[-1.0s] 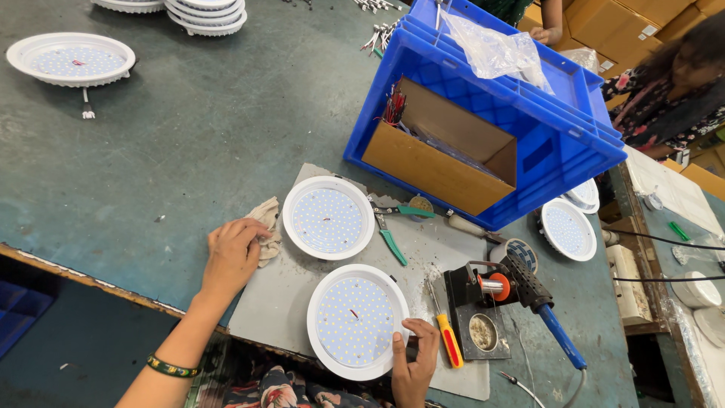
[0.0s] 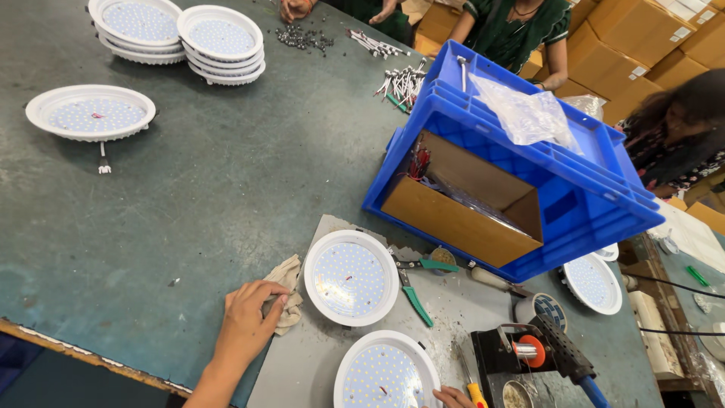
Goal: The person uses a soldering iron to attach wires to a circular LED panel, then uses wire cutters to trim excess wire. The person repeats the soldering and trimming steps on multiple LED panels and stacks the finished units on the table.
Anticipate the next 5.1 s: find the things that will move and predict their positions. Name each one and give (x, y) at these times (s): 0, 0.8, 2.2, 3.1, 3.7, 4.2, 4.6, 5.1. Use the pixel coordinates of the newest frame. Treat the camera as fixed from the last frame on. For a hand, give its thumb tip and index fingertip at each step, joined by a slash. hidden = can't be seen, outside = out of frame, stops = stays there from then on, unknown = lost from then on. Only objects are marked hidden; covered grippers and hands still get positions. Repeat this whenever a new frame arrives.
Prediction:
beige cloth rag: (284, 292) (283, 292) (286, 299) (291, 290) (290, 294) (275, 292) (289, 280) (320, 333)
left hand: (284, 300)/(284, 293) (282, 299)/(281, 294) (287, 304)/(286, 299) (293, 306)/(292, 295) (288, 302)/(285, 291) (322, 343)/(321, 326) (291, 306)/(290, 285) (365, 377)/(367, 364)
right hand: (421, 398)/(431, 380) (419, 401)/(431, 386) (428, 397)/(446, 383) (424, 399)/(439, 385) (420, 401)/(433, 384) (412, 391)/(426, 374) (409, 386)/(422, 369) (406, 391)/(420, 372)

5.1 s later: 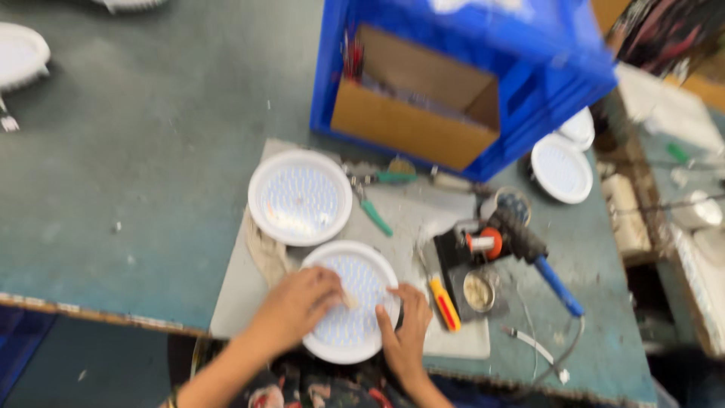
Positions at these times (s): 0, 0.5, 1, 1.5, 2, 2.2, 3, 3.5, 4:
beige cloth rag: (274, 263) (268, 264) (268, 267) (269, 267) (266, 258) (265, 254) (268, 247) stops
left hand: (330, 300)/(331, 288) (336, 308)/(335, 295) (342, 297)/(327, 295) (341, 294)/(332, 291) (341, 296)/(333, 288) (341, 292)/(336, 283) (340, 290)/(329, 272) (337, 284)/(327, 276) (335, 295)/(329, 280)
right hand: (379, 309)/(392, 291) (382, 311)/(391, 294) (475, 326)/(439, 268) (383, 315)/(397, 294) (380, 315)/(393, 295) (379, 309)/(394, 289) (383, 298)/(407, 278) (384, 300)/(407, 280) (382, 293)/(406, 273)

